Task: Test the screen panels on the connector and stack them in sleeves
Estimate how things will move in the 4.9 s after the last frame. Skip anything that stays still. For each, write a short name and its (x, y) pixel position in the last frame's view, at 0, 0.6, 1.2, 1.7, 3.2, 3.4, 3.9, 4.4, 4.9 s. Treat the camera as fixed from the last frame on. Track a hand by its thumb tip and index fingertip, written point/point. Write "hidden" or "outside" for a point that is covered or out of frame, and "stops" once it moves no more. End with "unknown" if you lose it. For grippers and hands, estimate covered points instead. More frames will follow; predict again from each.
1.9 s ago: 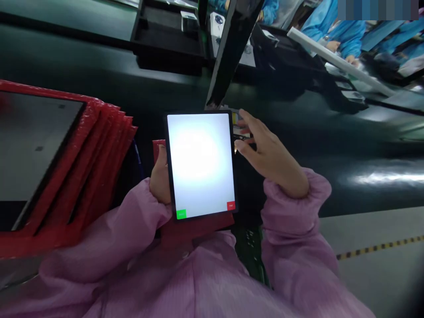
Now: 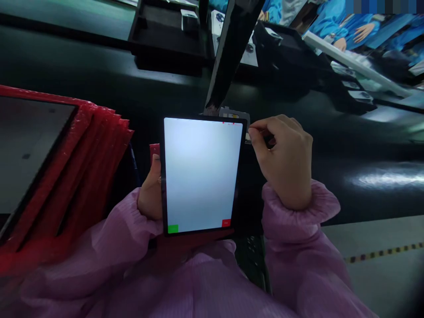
tablet screen panel: (201, 175) (204, 175) (203, 175) (201, 173) (202, 171) (201, 171) (200, 168) (199, 165) (199, 164)
clear protective film: hidden (213, 201) (211, 208) (211, 217) (206, 188) (225, 176) (232, 176) (247, 172) (242, 169)
left hand: (157, 155)/(195, 152) (158, 153)/(195, 158) (157, 157)/(186, 154) (159, 154)/(190, 149) (165, 151)/(198, 149) (164, 151)/(191, 149) (163, 148)/(192, 147) (159, 145)/(195, 146) (157, 147)/(188, 147)
right hand: (253, 129)/(247, 131) (257, 236)/(257, 244) (265, 250)/(271, 264) (261, 254)/(261, 262) (226, 119)/(226, 128) (239, 121)/(242, 133) (236, 143)/(220, 131) (251, 138)/(257, 143) (248, 132)/(254, 132)

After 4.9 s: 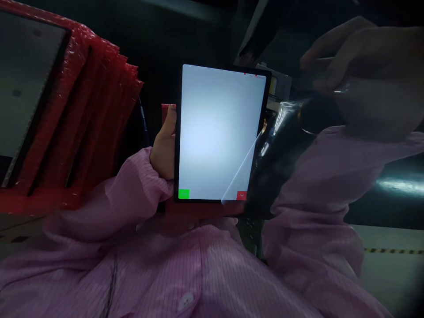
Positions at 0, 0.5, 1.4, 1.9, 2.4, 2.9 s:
tablet screen panel: (220, 134) (221, 135) (213, 135) (211, 125) (227, 163) (218, 168)
clear protective film: (282, 146) (249, 145) hidden hidden hidden hidden
left hand: (171, 104)/(210, 109) (173, 103)/(209, 113) (163, 101)/(209, 112) (150, 101)/(196, 106) (200, 155)/(212, 98) (199, 171)/(236, 124)
right hand: (314, 88)/(322, 90) (302, 79)/(288, 74) (220, 128)/(215, 111) (248, 115)/(245, 65) (231, 142)/(230, 76) (277, 91)/(264, 70)

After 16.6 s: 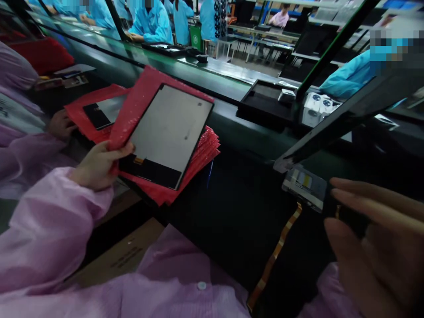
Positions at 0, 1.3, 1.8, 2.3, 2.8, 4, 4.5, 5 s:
tablet screen panel: (169, 137) (168, 147) (165, 152) (180, 145) (178, 134) (162, 145) stops
red bubble sleeve: (159, 133) (161, 150) (159, 155) (158, 160) (156, 162) (161, 149) stops

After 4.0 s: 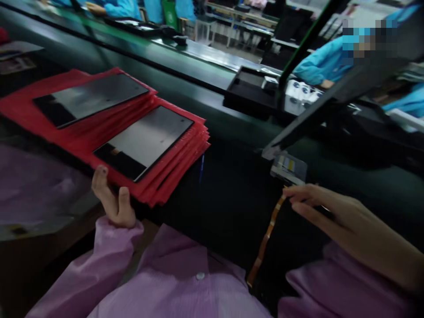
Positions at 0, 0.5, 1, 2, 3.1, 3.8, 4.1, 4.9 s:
tablet screen panel: (91, 97) (91, 97) (91, 97) (88, 96) (74, 99) (234, 199) (235, 202) (238, 191)
red bubble sleeve: (89, 102) (89, 102) (89, 102) (86, 101) (65, 118) (227, 207) (232, 208) (237, 197)
blue pen: (202, 168) (202, 168) (202, 168) (202, 168) (202, 168) (202, 168) (202, 168) (211, 165)
right hand: (295, 205)/(283, 193) (313, 174)/(305, 170) (304, 178)/(299, 172) (304, 181)/(303, 174) (315, 180)/(313, 175) (263, 197)/(256, 195) (256, 198)/(254, 190) (246, 212)/(240, 201)

